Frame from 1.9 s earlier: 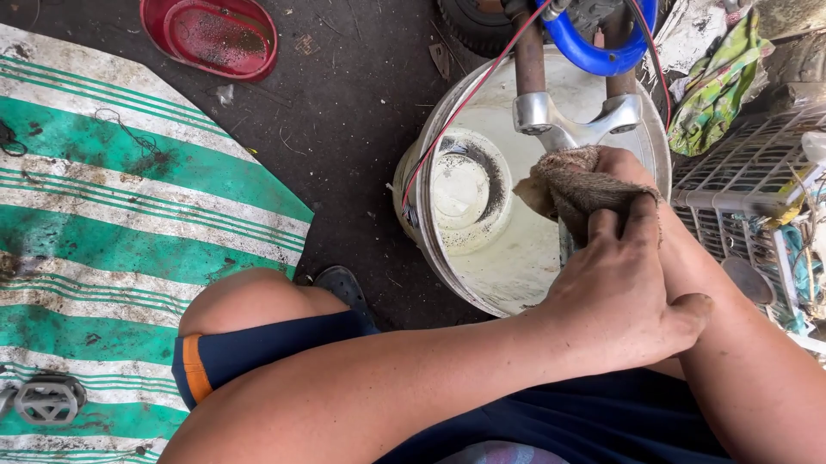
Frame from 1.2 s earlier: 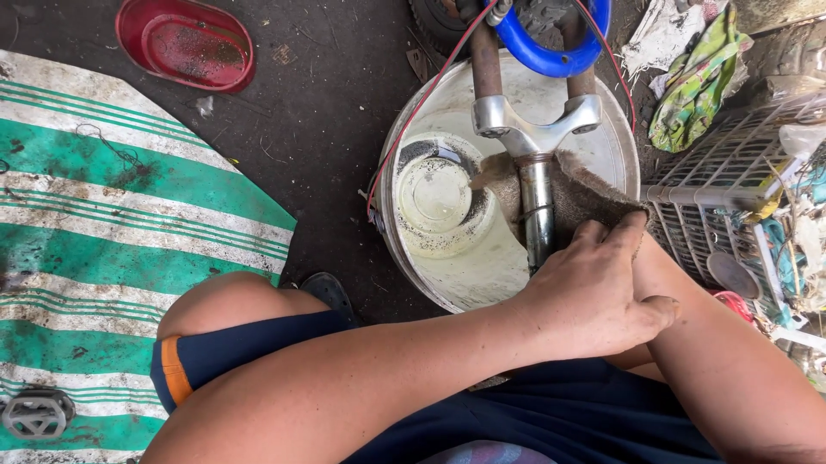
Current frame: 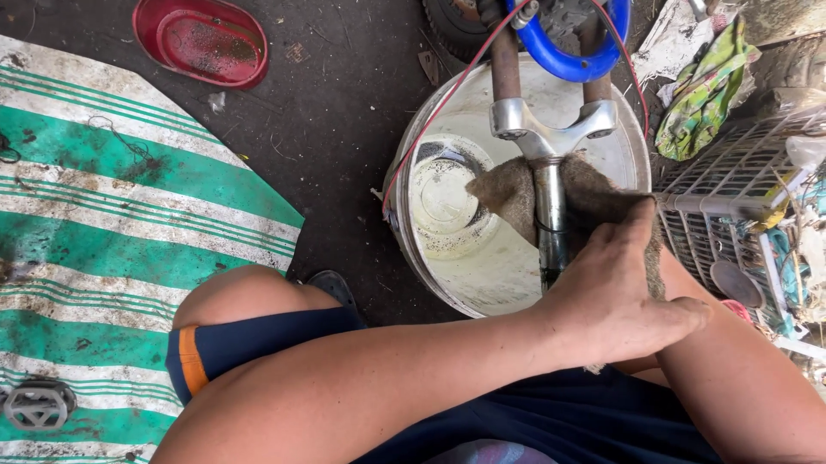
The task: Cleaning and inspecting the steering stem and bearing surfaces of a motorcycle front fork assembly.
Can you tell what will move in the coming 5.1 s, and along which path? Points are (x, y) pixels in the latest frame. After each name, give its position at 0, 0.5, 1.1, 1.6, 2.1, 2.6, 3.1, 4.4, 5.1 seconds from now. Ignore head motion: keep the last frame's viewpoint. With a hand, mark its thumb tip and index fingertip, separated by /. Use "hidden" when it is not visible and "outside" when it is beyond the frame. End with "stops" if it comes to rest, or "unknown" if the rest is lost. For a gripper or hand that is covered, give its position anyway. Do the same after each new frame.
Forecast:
dirty brown rag: (583, 200) (626, 207) (556, 170) (579, 190) (551, 200) (534, 186) (532, 172) (542, 146) (533, 147)
left hand: (698, 309)/(643, 200) (723, 355)/(666, 228) (689, 330)/(580, 205) (599, 258)/(573, 193) (548, 265)/(536, 210) (538, 179)/(552, 155) (532, 126)/(549, 99) (506, 129)/(562, 106) (506, 144)/(554, 110)
right hand: (600, 196)/(596, 197) (616, 198)/(614, 204) (554, 206)/(588, 196) (569, 193)/(596, 169) (556, 210)/(574, 185) (536, 194)/(562, 169) (540, 190)/(561, 168) (548, 145)/(552, 153) (532, 162)/(558, 165)

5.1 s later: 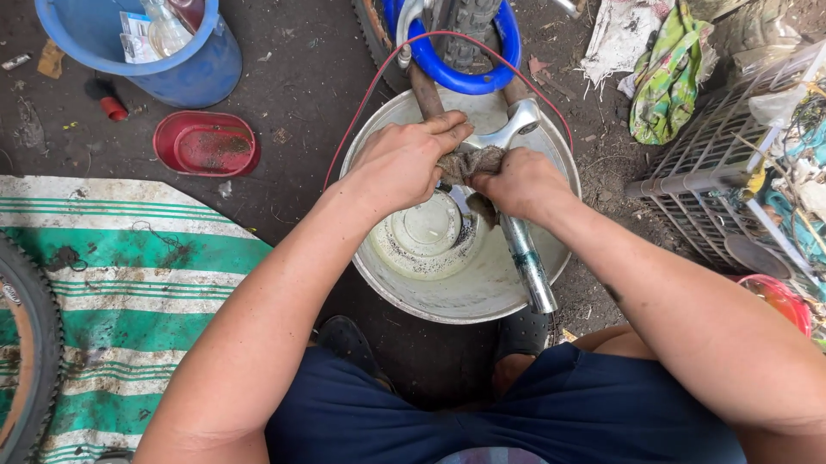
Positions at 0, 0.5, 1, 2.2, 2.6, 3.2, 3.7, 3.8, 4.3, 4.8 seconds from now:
dirty brown rag: (467, 166) (466, 173) (473, 169) (461, 165) (473, 161) (523, 115) (478, 165) (471, 172) (458, 184) (519, 131)
left hand: (433, 169)/(468, 132) (428, 167)/(463, 132) (417, 167)/(458, 133) (408, 183)/(459, 130) (413, 181)/(458, 131) (426, 161)/(459, 121) (413, 177)/(465, 134) (416, 182)/(468, 132) (415, 190)/(465, 132) (407, 185)/(471, 127)
right hand: (473, 179)/(506, 176) (466, 170)/(464, 174) (505, 164)/(512, 170) (469, 170)/(501, 167) (502, 159)/(494, 166) (539, 88)/(548, 90) (514, 170)/(515, 154) (517, 174)/(506, 157) (503, 186)/(477, 179) (544, 124)/(550, 105)

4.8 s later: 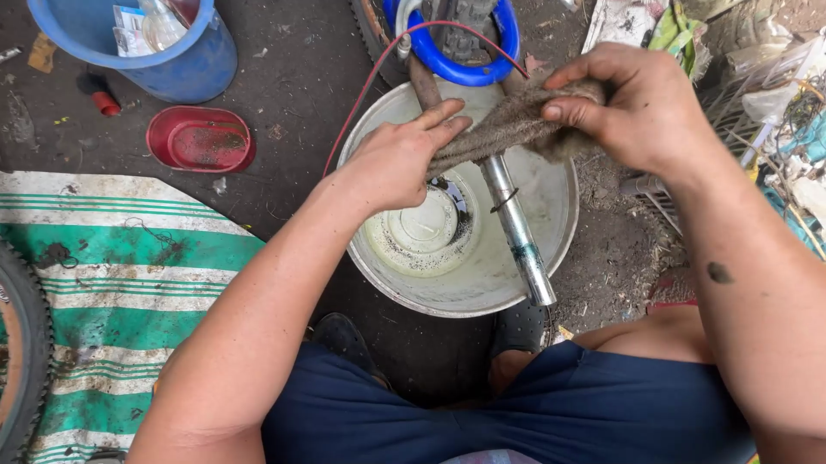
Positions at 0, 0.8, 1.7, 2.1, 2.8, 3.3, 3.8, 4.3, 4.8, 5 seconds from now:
dirty brown rag: (516, 122) (527, 91) (489, 122) (476, 124) (499, 119) (485, 121) (484, 114) (531, 120) (490, 118) (494, 115)
left hand: (404, 177)/(468, 119) (458, 138)/(458, 118) (437, 152)/(473, 107) (432, 146)/(469, 102) (427, 139)/(477, 103) (431, 143)/(480, 103) (440, 144)/(482, 104) (433, 135)/(478, 101) (440, 134)/(478, 102) (444, 137)/(478, 103)
right hand: (542, 114)/(548, 95) (566, 72)/(608, 10) (518, 167)/(491, 154) (493, 173)/(494, 185) (566, 137)/(550, 127) (510, 163)/(496, 158) (498, 173)/(500, 173) (584, 104)/(592, 118) (527, 163)/(503, 156) (530, 161)/(513, 153)

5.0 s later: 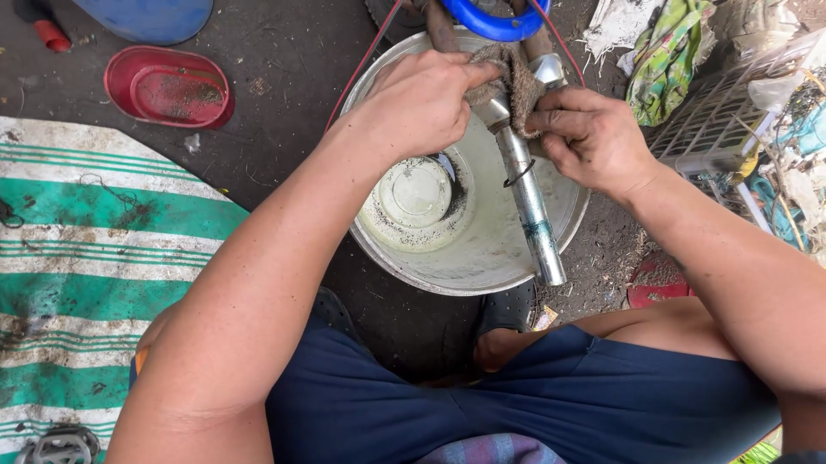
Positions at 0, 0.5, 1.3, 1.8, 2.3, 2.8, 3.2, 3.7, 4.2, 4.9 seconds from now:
dirty brown rag: (514, 80) (522, 88) (510, 89) (500, 93) (538, 106) (512, 91) (500, 82) (544, 100) (515, 80) (499, 80)
left hand: (459, 100)/(497, 65) (462, 92)/(483, 85) (462, 91)/(487, 67) (432, 118)/(496, 69) (437, 110)/(499, 68) (440, 110)/(499, 67) (444, 112)/(499, 73) (433, 107)/(493, 67) (431, 117)/(489, 63) (436, 117)/(486, 66)
right hand: (546, 133)/(528, 123) (562, 123)/(540, 117) (527, 141)/(511, 128) (516, 149)/(525, 164) (600, 121)/(580, 112) (536, 150)/(510, 125) (485, 160)/(499, 161) (610, 115)/(589, 105) (530, 124)/(525, 118) (508, 120)/(523, 116)

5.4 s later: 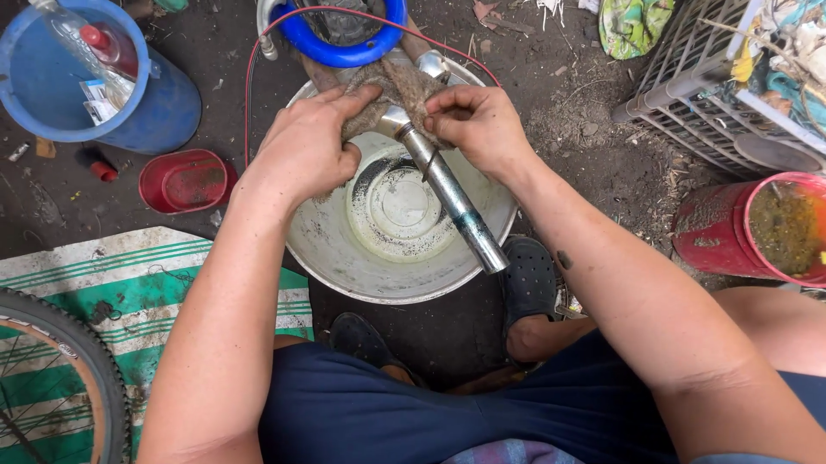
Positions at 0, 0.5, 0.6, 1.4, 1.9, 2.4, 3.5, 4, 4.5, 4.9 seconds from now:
dirty brown rag: (400, 88) (417, 80) (404, 83) (393, 84) (406, 86) (390, 92) (391, 89) (378, 101) (391, 91) (379, 99)
left hand: (346, 149)/(377, 82) (346, 149)/(377, 74) (345, 149)/(377, 75) (348, 149)/(381, 78) (349, 150)/(387, 77) (346, 143)/(355, 92) (348, 143)/(354, 85) (350, 146)/(357, 74) stops
right hand: (428, 124)/(424, 111) (480, 75)/(478, 60) (444, 111)/(431, 102) (447, 120)/(421, 118) (455, 114)/(439, 108) (434, 120)/(426, 119) (439, 119)/(434, 121) (408, 141)/(406, 132) (441, 120)/(432, 118) (404, 153)/(409, 142)

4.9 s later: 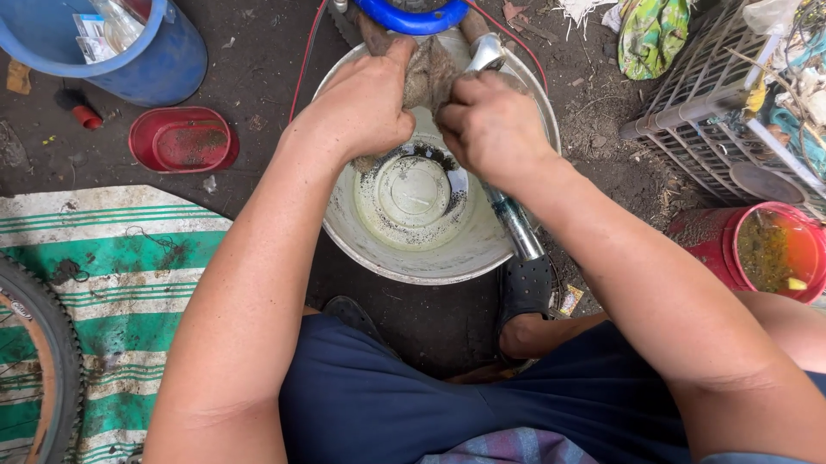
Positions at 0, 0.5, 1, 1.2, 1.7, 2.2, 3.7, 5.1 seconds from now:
dirty brown rag: (429, 75) (434, 70) (488, 69) (473, 67) (462, 68) (472, 71) (466, 60) (463, 66)
left hand: (392, 117)/(409, 50) (387, 115)/(407, 54) (418, 72)/(426, 42) (427, 68)/(424, 39) (429, 76)/(422, 69) (433, 77)/(421, 53) (433, 81)/(413, 91) (435, 82)/(427, 70)
right hand: (441, 134)/(448, 124) (496, 101)/(478, 91) (555, 74)/(551, 77) (501, 120)/(494, 99) (461, 106)/(463, 112) (495, 105)/(497, 105) (481, 107)/(494, 110) (502, 104)/(466, 104)

